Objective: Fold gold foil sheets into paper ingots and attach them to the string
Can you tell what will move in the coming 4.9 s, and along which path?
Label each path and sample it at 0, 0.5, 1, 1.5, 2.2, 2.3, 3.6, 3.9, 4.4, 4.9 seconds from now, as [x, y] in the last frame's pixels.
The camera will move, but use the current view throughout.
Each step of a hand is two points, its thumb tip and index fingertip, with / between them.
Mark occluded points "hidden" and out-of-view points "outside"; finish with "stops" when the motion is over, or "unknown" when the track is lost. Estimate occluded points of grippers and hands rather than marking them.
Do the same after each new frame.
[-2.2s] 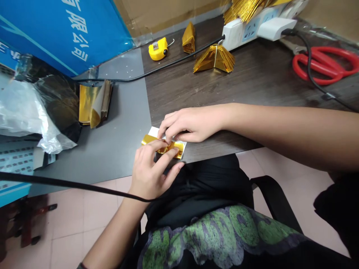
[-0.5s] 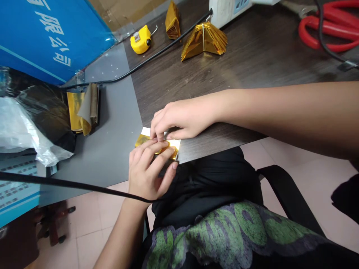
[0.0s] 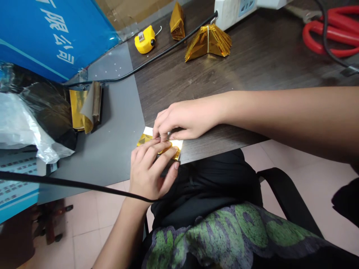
gold foil sheet with white backing: [160, 144] [159, 148] [159, 149] [160, 149] [164, 149] [163, 148] [154, 156] [152, 151] stops
left hand: [175, 163]/[175, 150] [178, 167]/[176, 155] [171, 173]/[173, 157] [160, 174]/[162, 154] [170, 171]/[157, 142] [165, 170]/[144, 140] [157, 176]/[153, 162] [145, 157]/[147, 151] [159, 169]/[147, 147] [163, 174]/[142, 145]
right hand: [171, 136]/[168, 147] [168, 149]/[168, 153] [165, 155]/[168, 154] [170, 163]/[171, 153] [171, 162]/[171, 153] [170, 162]/[170, 153] [163, 152]/[156, 148] [161, 154]/[161, 151] [168, 161]/[156, 156] [171, 158]/[170, 156]

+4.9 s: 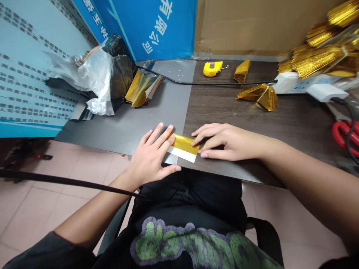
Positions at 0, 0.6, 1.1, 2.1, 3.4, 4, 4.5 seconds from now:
gold foil sheet with white backing: [183, 146] [185, 159] [198, 138] [198, 140] [182, 154] stops
left hand: [181, 170]/[175, 138] [174, 157]/[178, 157] [197, 144]/[190, 155] [197, 149]/[195, 154] [176, 144]/[175, 139] [170, 148]/[176, 147] [167, 155]/[179, 152]
right hand: [202, 159]/[198, 158] [199, 176]/[189, 161] [206, 129]/[204, 129] [208, 130]/[209, 134] [190, 157]/[179, 155] [190, 156]/[179, 154] [190, 156]/[180, 153]

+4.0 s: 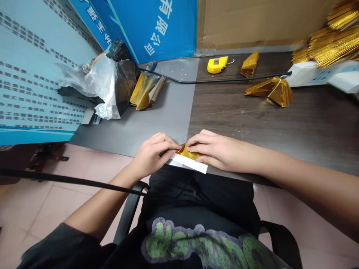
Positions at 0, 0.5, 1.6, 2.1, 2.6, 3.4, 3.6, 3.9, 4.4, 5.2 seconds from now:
left hand: [175, 149]/[181, 149] [172, 156]/[184, 154] [174, 159]/[187, 156] [169, 157]/[183, 157] [165, 154]/[178, 148] [171, 153]/[175, 147] [171, 153]/[176, 148] [171, 153]/[176, 148] [171, 154]/[173, 149] [172, 155]/[172, 154]
right hand: [195, 158]/[184, 156] [196, 158]/[186, 154] [195, 158]/[180, 149] [195, 158]/[181, 149] [201, 157]/[179, 150] [196, 158]/[178, 150] [194, 156]/[179, 150] [185, 151]/[178, 151] [182, 149]/[179, 151] [182, 149]/[180, 153]

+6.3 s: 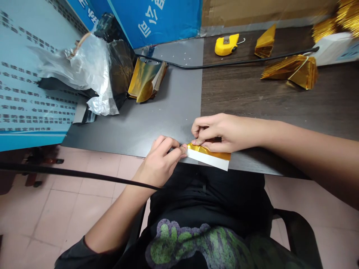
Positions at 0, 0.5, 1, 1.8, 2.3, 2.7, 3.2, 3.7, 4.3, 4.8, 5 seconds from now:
gold foil sheet with white backing: [205, 155] [203, 157] [197, 155] [202, 152] [197, 146] [197, 145] [196, 143] [195, 144] [193, 145] stops
left hand: [184, 153]/[184, 156] [184, 153]/[183, 155] [178, 155]/[180, 149] [200, 182]/[204, 166] [190, 165]/[190, 157] [193, 162]/[194, 161] [192, 155]/[187, 157] [190, 150]/[182, 157] [186, 152]/[180, 159] stops
right hand: [203, 144]/[201, 150] [194, 151]/[192, 150] [196, 158]/[190, 151] [202, 146]/[203, 146] [206, 143]/[200, 147] [209, 144]/[202, 154] [210, 151]/[207, 159] [198, 153]/[204, 155] [197, 149]/[204, 154] stops

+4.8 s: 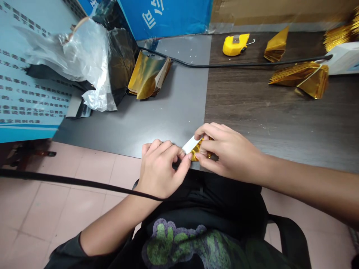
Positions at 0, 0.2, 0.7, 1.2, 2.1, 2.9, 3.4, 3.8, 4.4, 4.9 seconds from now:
left hand: [187, 154]/[180, 162] [187, 154]/[180, 163] [187, 153]/[179, 163] [188, 152]/[178, 162] [186, 169]/[194, 158] [191, 168]/[192, 158] [190, 169]/[198, 164] [191, 170]/[199, 168] [194, 166]/[195, 164] [194, 160]/[190, 161]
right hand: [198, 152]/[208, 161] [197, 152]/[208, 161] [198, 152]/[209, 161] [198, 151]/[208, 160] [199, 151]/[203, 156] [220, 166]/[204, 167] [213, 166]/[214, 167] [208, 158]/[200, 163] [209, 156]/[200, 161] [201, 159]/[201, 161]

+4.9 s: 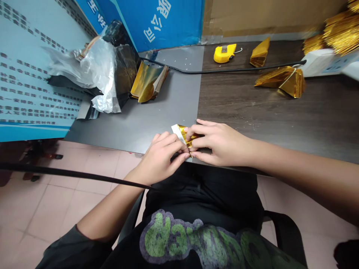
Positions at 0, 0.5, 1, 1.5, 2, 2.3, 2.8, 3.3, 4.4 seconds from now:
gold foil sheet with white backing: [185, 139] [184, 138] [184, 139] [190, 145] [196, 147] [200, 140] [204, 135] [205, 134] [195, 135]
left hand: [187, 153]/[183, 155] [187, 153]/[185, 154] [182, 146]/[178, 145] [180, 150]/[183, 137] [186, 155]/[183, 156] [192, 149]/[189, 147] [200, 147]/[208, 133] [200, 146]/[207, 133] [197, 146]/[197, 135]
right hand: [192, 152]/[193, 154] [192, 154]/[193, 156] [191, 154]/[193, 155] [199, 158]/[202, 157] [207, 136]/[203, 141] [210, 125]/[206, 131] [213, 119]/[215, 120] [217, 119]/[217, 120] [199, 161]/[202, 153]

